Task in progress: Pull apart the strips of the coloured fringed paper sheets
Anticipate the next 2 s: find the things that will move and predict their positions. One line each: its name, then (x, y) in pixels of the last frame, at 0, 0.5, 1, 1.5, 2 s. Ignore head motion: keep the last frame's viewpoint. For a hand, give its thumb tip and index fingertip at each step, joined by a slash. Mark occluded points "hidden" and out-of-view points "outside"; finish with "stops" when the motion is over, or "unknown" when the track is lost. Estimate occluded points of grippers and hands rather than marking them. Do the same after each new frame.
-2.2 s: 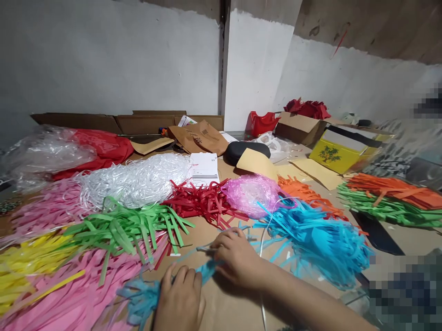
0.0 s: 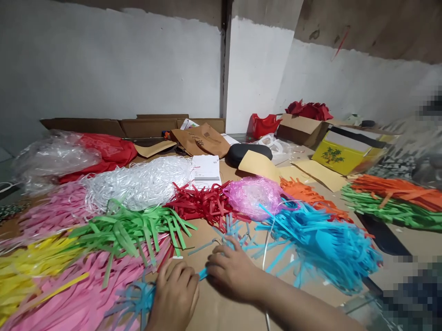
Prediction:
right hand: (213, 274)/(209, 268) (221, 265)/(222, 262) (219, 262)/(220, 265) (219, 268)/(222, 268) (219, 265)/(219, 265)

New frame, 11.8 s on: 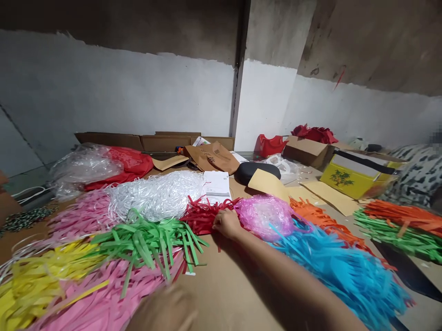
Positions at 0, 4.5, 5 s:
red fringed paper sheet: (207, 217) (228, 324) (227, 324)
right hand: (213, 225)/(217, 224) outside (245, 311)/(251, 314)

